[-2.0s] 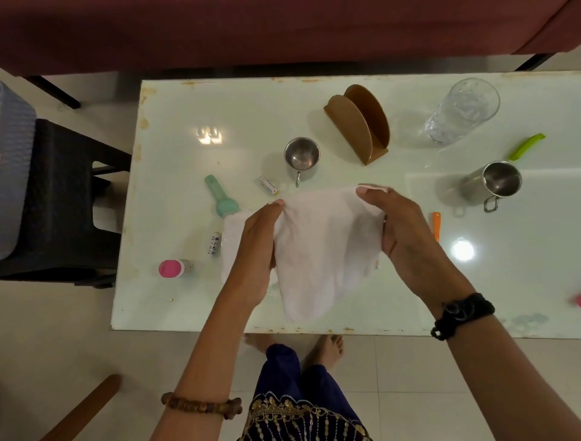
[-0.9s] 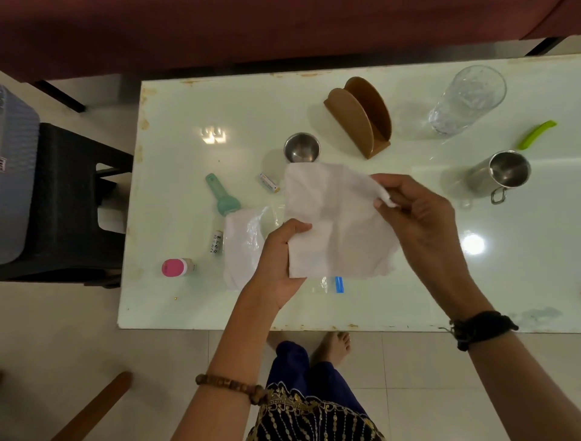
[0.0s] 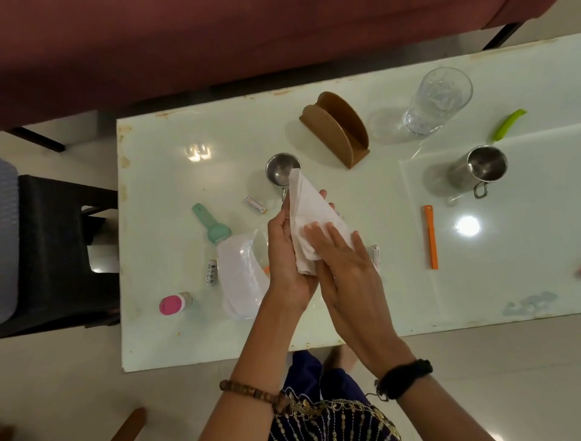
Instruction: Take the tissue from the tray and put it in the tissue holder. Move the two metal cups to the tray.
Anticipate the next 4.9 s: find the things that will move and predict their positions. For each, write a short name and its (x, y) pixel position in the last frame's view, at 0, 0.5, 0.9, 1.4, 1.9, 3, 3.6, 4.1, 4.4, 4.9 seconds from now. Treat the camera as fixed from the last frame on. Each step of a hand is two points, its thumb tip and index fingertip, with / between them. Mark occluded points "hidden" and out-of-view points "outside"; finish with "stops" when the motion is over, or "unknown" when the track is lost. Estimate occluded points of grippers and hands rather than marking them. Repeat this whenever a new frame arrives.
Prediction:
white tissue: (313, 221) (301, 209) (322, 156) (340, 116) (341, 117) (363, 129) stops
brown tissue holder: (336, 130) (336, 130) (336, 130) (336, 130) (336, 130) (354, 131) stops
small steel cup: (281, 170) (281, 170) (281, 170) (281, 170) (281, 170) (281, 170) (281, 170) (281, 170) (283, 171) (397, 195)
left hand: (289, 205)/(320, 191) (284, 188)/(251, 149) (299, 132)/(301, 115) (317, 92)/(313, 87) (323, 87)/(325, 78) (349, 151)/(353, 132) (308, 271)/(321, 249) (284, 193)/(272, 194) (284, 182)/(282, 190) (378, 207)/(384, 217)
right hand: (321, 259)/(309, 231) (328, 209)/(327, 203) (359, 165)/(364, 154) (366, 140)/(382, 133) (362, 143)/(376, 136) (381, 135)/(360, 132) (361, 257)/(354, 240) (371, 249)/(366, 229) (389, 233)/(386, 213) (488, 199)/(488, 195)

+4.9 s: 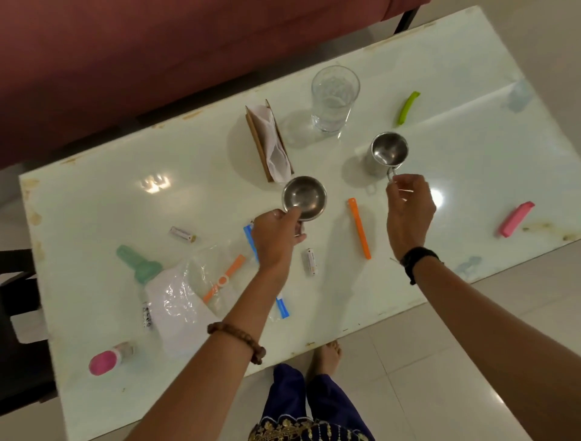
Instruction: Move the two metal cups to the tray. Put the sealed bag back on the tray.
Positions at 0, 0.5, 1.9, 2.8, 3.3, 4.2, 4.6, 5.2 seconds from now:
small steel cup: (304, 198) (310, 206) outside outside stops
tall steel cup: (388, 152) (383, 158) outside outside outside stops
clear zip bag of tissues: (207, 296) (207, 296) (207, 296) (207, 296) (207, 296) (207, 296) (211, 292) (188, 285)
left hand: (294, 213)/(298, 223) (299, 216)/(304, 228) outside outside (27, 317)/(37, 300) (264, 320)/(259, 309) (253, 326)/(250, 299) (222, 306)/(220, 292)
right hand: (393, 184)/(393, 180) (380, 168)/(376, 183) outside outside (44, 278)/(35, 277) (283, 279)/(260, 277) (292, 292)/(258, 294) (223, 284)/(218, 276)

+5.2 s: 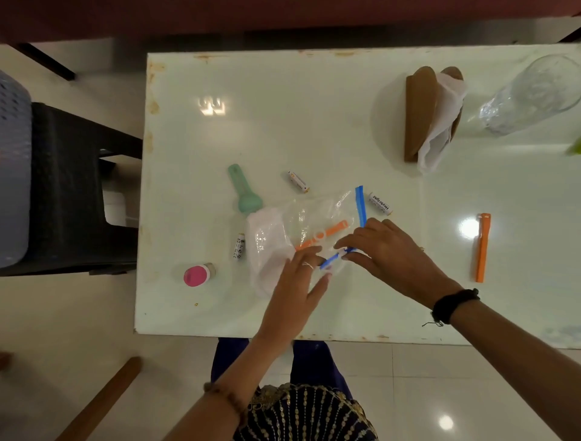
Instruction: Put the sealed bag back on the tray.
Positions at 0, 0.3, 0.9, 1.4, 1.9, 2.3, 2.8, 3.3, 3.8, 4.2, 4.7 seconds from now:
clear zip bag of tissues: (304, 238) (274, 250) (258, 212) (267, 185) (119, 121) outside outside outside outside outside outside
left hand: (330, 272)/(328, 257) (288, 240)/(297, 244) (178, 184)/(191, 184) (208, 209)/(203, 197) (20, 146)/(11, 141) outside outside outside outside outside outside
right hand: (342, 252)/(333, 241) (300, 240)/(303, 241) (322, 212)/(324, 214) (300, 202)/(293, 196) (127, 137)/(108, 122) outside outside outside outside outside outside

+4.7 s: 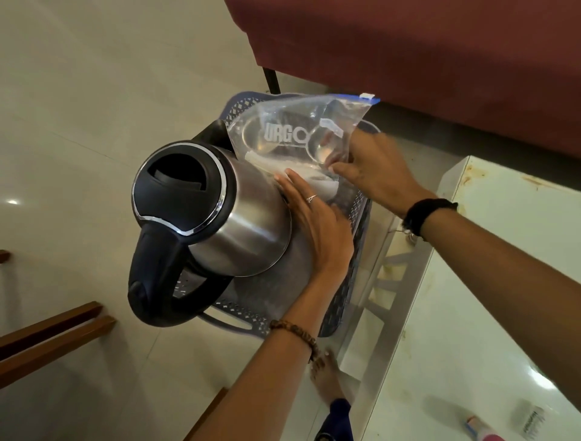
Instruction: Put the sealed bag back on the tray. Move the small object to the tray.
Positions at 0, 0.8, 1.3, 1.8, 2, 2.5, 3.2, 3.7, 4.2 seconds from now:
clear zip bag of tissues: (295, 144) (269, 128) (273, 136) stops
mint green scoop: (556, 353) (556, 353) (556, 353) (556, 353) (556, 353) (552, 352) (362, 240) (330, 203) (331, 211)
small bottle with pink cap: (483, 430) (483, 430) (483, 430) (483, 430) (483, 430) (487, 434) (301, 282) (314, 246) (308, 244)
left hand: (332, 202)/(286, 173) (338, 211)/(298, 166) (576, 423)/outside outside outside outside/(497, 421) (308, 300)/(297, 272) (313, 254)/(307, 233) (424, 346)/(424, 323)
right hand: (331, 162)/(329, 146) (333, 163)/(335, 149) outside outside outside (561, 385)/(565, 360) (343, 271)/(362, 247) (327, 212)/(340, 200) (428, 323)/(428, 322)

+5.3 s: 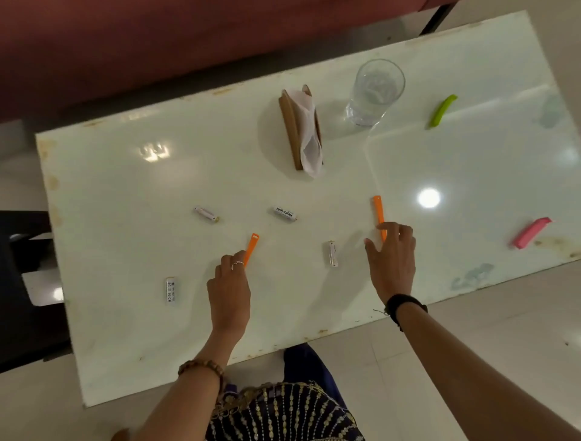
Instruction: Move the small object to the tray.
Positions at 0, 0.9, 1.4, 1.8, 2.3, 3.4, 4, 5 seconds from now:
orange bag clip: (249, 252) (16, 293) outside outside outside stops
orange bag clip: (379, 219) (70, 301) outside outside outside stops
white AA battery: (170, 290) (170, 290) (170, 290) (170, 290) hidden (185, 273) outside outside
white AA battery: (285, 214) (285, 214) (285, 214) (285, 214) (285, 214) (285, 214) (20, 292) outside
left hand: (238, 271)/(240, 252) (17, 315)/outside outside outside outside (185, 280)/(188, 261) outside outside
right hand: (369, 239)/(379, 227) (68, 324)/(62, 311) outside outside outside (287, 218)/(281, 209) outside outside

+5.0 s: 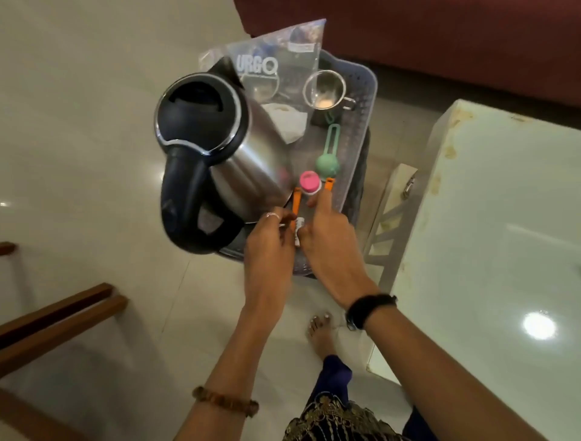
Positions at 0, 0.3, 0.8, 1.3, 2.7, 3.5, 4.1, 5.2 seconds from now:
white AA battery: (303, 239) (273, 233) (273, 233) (273, 233) (273, 233) (273, 233) hidden hidden
left hand: (293, 224)/(295, 219) (446, 275)/(464, 267) outside outside (282, 231)/(282, 226) (580, 375)/(579, 358) outside outside
right hand: (304, 219)/(306, 194) (462, 275)/(483, 257) outside outside (310, 215)/(308, 207) outside outside outside

